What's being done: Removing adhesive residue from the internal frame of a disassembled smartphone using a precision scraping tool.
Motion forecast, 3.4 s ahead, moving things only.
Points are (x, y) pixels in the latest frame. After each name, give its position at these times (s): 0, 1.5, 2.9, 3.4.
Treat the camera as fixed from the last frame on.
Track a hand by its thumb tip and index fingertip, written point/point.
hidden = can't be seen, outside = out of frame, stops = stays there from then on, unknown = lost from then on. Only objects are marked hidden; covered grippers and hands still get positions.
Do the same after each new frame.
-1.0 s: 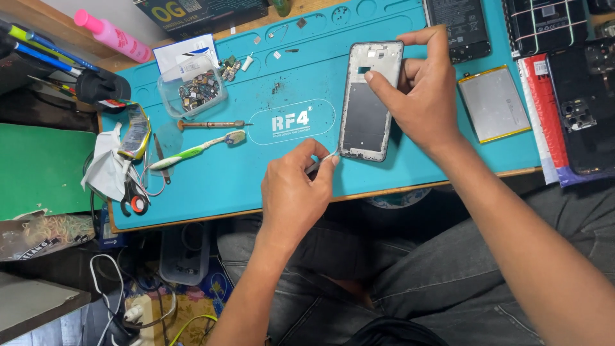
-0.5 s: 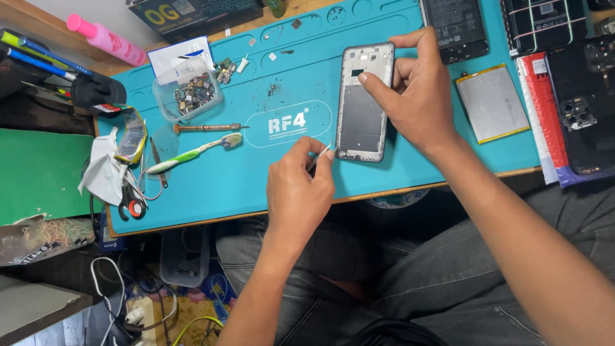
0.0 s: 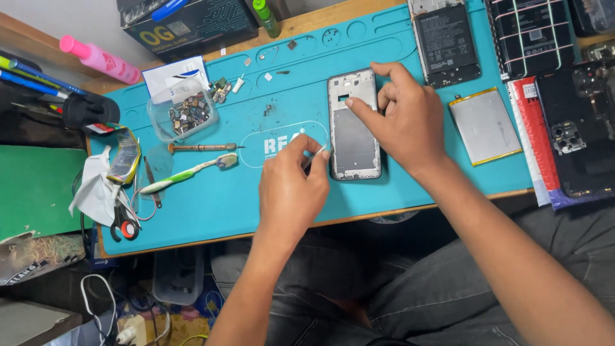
precision scraping tool: (311, 159) (319, 168) (322, 108) (255, 195)
left hand: (323, 157)/(320, 169) (328, 163)/(330, 170) (324, 115)/(326, 122) (253, 197)/(260, 191)

